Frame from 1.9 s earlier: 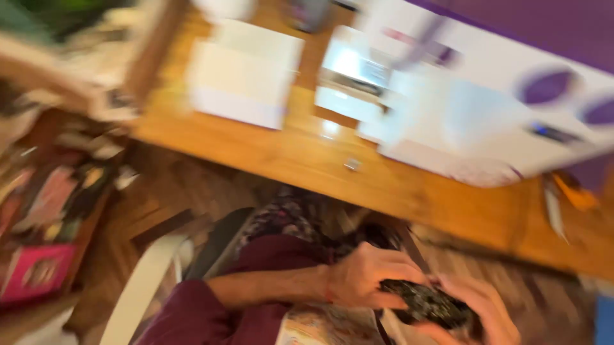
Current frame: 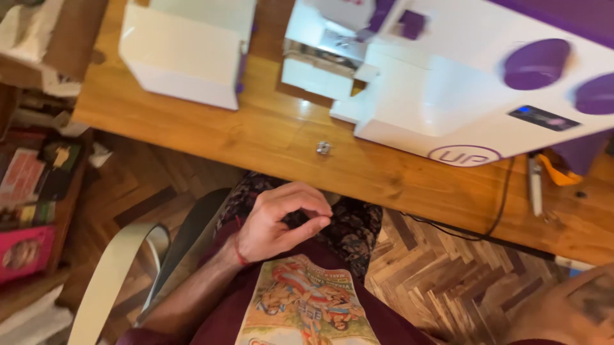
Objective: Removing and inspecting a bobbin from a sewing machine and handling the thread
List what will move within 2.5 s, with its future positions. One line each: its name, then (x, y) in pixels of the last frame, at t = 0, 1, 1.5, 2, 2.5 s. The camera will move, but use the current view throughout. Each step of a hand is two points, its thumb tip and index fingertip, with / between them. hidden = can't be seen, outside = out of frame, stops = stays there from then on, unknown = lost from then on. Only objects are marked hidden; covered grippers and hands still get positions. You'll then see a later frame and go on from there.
left hand: (329, 217)/(329, 214) (267, 159)/(265, 152) (271, 153)/(268, 151) (274, 146)/(264, 152) (259, 149)/(247, 151)

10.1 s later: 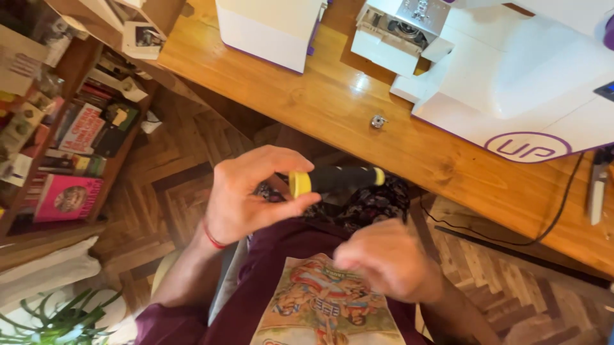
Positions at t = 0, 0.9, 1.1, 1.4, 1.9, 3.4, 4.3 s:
black thread cone with yellow ends: (338, 179) (347, 291) (336, 198) (339, 242) (349, 227) (362, 186) (518, 231)
left hand: (318, 207)/(313, 175) (324, 281)/(334, 260) (321, 232)/(323, 209) (316, 262)/(320, 248) (323, 254)/(317, 213) (344, 211)/(336, 175) (450, 244)/(453, 178)
right hand: (341, 255)/(341, 259) (359, 209)/(351, 220) (371, 252)/(365, 261) (371, 223)/(365, 232) (385, 171)/(377, 176) (397, 217)/(401, 218) (534, 255)/(536, 220)

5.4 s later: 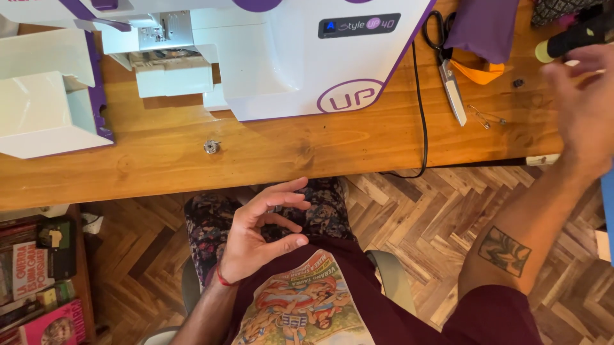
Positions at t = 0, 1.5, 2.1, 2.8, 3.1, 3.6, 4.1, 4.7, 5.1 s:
small bobbin with dark thread: (518, 83) (340, 240) hidden hidden hidden (519, 75) stops
left hand: (306, 239)/(302, 200) (340, 251)/(340, 233) (483, 209)/(495, 201) (516, 83)/(519, 70) (508, 73)/(504, 68) (613, 211)/outside (463, 265)/(473, 250) (276, 270)/(275, 245) (249, 257)/(241, 232)
right hand: (533, 67)/(559, 59) (346, 241)/(343, 241) (600, 89)/outside outside outside outside (483, 241)/(486, 235) (299, 249)/(294, 253) (253, 251)/(259, 244)

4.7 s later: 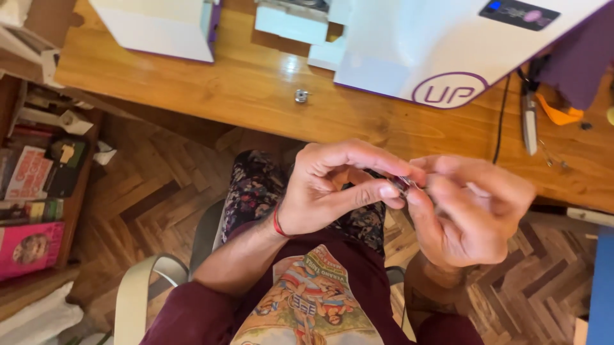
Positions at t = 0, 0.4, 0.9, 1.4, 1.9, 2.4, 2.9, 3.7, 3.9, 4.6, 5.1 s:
silver metal bobbin: (404, 183) (314, 167) (309, 164) (342, 155) (360, 154) (340, 157) (320, 161) (299, 166) (305, 175) hidden hidden
left hand: (392, 193)/(402, 167) (346, 185)/(347, 159) (329, 182)/(331, 161) (327, 187)/(326, 172) (336, 193)/(336, 175) (331, 189)/(343, 167) (329, 178)/(343, 171) (308, 156)/(326, 171) (327, 171)/(327, 185) (325, 180)/(325, 192) (319, 187)/(316, 200)
right hand: (413, 183)/(433, 173) (357, 179)/(361, 175) (349, 181)/(368, 161) (408, 173)/(403, 172) (367, 185)/(364, 178) (352, 179)/(348, 174) (345, 173)/(338, 167) (361, 183)/(353, 182) (380, 184)/(377, 184) unknown

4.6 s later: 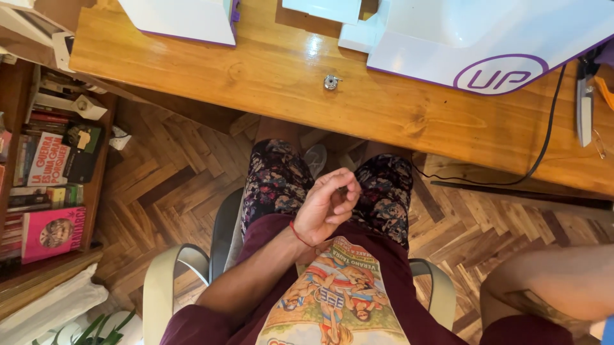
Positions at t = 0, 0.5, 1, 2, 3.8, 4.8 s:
left hand: (351, 172)/(351, 186) (346, 180)/(343, 194) (346, 172)/(342, 192) (349, 187)/(338, 207) (351, 209)/(340, 228) (353, 207)/(328, 224)

